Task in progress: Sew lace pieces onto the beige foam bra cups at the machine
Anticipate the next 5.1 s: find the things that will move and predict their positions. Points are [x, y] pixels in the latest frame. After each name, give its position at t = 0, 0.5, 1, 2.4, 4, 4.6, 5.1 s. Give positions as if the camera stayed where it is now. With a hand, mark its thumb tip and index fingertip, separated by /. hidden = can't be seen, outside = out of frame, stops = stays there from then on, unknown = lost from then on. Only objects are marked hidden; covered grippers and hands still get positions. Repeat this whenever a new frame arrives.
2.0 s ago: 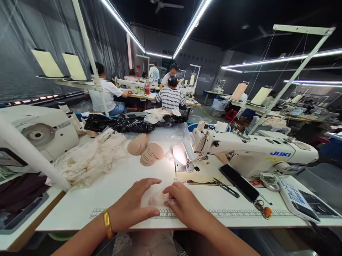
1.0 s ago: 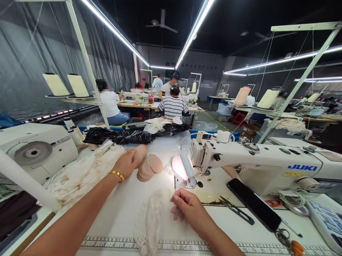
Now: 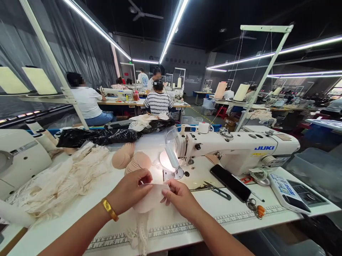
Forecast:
sheer cream lace piece: [142, 223] [155, 178] [156, 172] [171, 176] [160, 195] stops
beige foam bra cup: [149, 198] [155, 175] [166, 180] [175, 176] [163, 194] [167, 198] [166, 197]
left hand: [152, 186]/[151, 183] [150, 180]/[145, 189] [160, 184]/[162, 190] [172, 179]/[174, 183] [165, 206]/[171, 206] [157, 185]/[159, 183] [160, 184]/[163, 182]
right hand: [162, 189]/[161, 192] [174, 181]/[165, 182] [180, 182]/[172, 187] [182, 182]/[176, 181] [169, 199]/[171, 179] [181, 207]/[183, 189] unknown

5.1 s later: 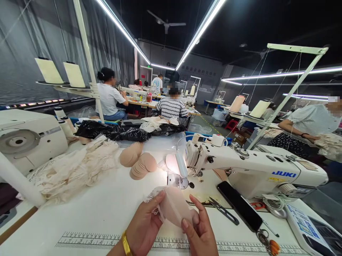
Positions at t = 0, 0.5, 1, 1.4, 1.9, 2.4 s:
sheer cream lace piece: [163, 203] [189, 226] [179, 214] [177, 210] [178, 211] [182, 202]
beige foam bra cup: [175, 206] [188, 221] [182, 197] [181, 193] [181, 193] [184, 189]
left hand: [168, 190]/[169, 188] [181, 247]/[182, 245] [169, 209]/[171, 212] [172, 204]/[174, 207] [171, 203]/[172, 205] [172, 192]/[172, 195]

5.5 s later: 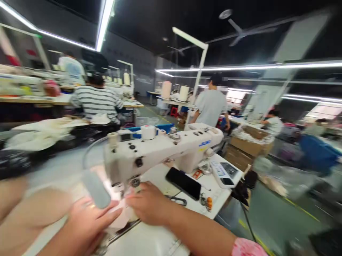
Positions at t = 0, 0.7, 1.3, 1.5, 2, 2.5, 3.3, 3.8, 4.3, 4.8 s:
sheer cream lace piece: [118, 217] [119, 226] [116, 224] [116, 223] [119, 223] [104, 212] [97, 201] [82, 212] [64, 225] [81, 216]
beige foam bra cup: [120, 215] [121, 220] [118, 220] [118, 220] [121, 219] [112, 213] [100, 202] [94, 210] [87, 219] [96, 212]
left hand: [107, 219]/[123, 210] [94, 231]/[108, 231] [97, 231]/[107, 231] [100, 227]/[108, 230] [97, 233]/[106, 236] [106, 237]/[110, 247] [97, 193]/[102, 195] unknown
right hand: [132, 209]/[131, 209] [137, 207]/[121, 205] [134, 202]/[126, 202] [134, 199]/[128, 200] [134, 201]/[127, 200] [138, 215]/[132, 228] [136, 210]/[124, 216] [133, 211]/[127, 214] [132, 210]/[127, 210] [135, 209]/[127, 213]

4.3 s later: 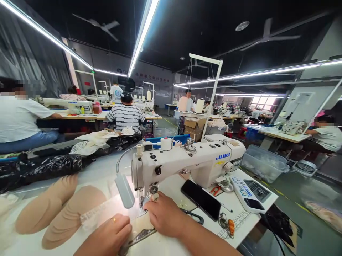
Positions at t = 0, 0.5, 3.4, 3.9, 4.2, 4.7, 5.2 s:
sheer cream lace piece: [104, 213] [110, 208] hidden hidden hidden hidden hidden
beige foam bra cup: [119, 212] [125, 208] outside outside hidden hidden hidden
black thread snips: [193, 216] [193, 216] [193, 216] [144, 250] outside [147, 243] hidden
right hand: [152, 213]/[148, 211] [155, 212]/[148, 215] outside [159, 249]/[158, 254] outside [153, 251]/[148, 232] outside

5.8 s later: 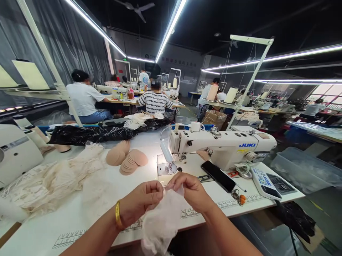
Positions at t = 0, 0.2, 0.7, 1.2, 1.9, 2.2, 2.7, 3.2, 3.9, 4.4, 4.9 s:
sheer cream lace piece: [161, 219] [177, 212] [157, 213] [155, 199] [159, 202] [157, 209] [157, 208] [156, 185] [168, 178] stops
beige foam bra cup: [138, 157] [138, 157] [138, 157] [135, 158] [153, 181] [162, 190] [158, 207] [155, 182] [169, 173] stops
left hand: [165, 191]/[163, 196] [163, 184]/[159, 184] [163, 181]/[157, 187] [136, 168]/[147, 159] [147, 175]/[142, 178] [154, 188]/[151, 190] [160, 211]/[156, 209] [148, 189]/[148, 192] [165, 176]/[164, 184] [167, 177]/[167, 184] [167, 172]/[167, 176]
right hand: [174, 188]/[174, 191] [173, 178]/[173, 181] [171, 185]/[169, 171] [171, 174]/[170, 181] [177, 171]/[171, 178] [169, 184]/[168, 180] [167, 188]/[166, 191] [166, 182]/[160, 185] [179, 178]/[171, 181] [178, 178]/[171, 182] [178, 177]/[171, 177]

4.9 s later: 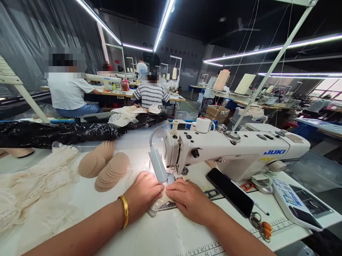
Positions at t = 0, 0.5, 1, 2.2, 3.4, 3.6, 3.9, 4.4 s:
sheer cream lace piece: [162, 198] [160, 197] [159, 196] [139, 233] [135, 247] outside [165, 238] [170, 230]
beige foam bra cup: [163, 192] [163, 189] [162, 189] [146, 235] [150, 248] [159, 228] [167, 209] [170, 203]
left hand: [160, 189]/[160, 195] [160, 187]/[162, 189] [161, 185]/[163, 188] [136, 249]/[148, 233] [136, 235]/[147, 231] outside [144, 227]/[154, 231] [146, 222]/[160, 223]
right hand: [176, 196]/[165, 198] [175, 195]/[165, 194] [179, 196]/[167, 196] [156, 240]/[161, 206] outside/[174, 219] [170, 245]/[165, 230] [170, 192]/[167, 199] [178, 190]/[170, 193]

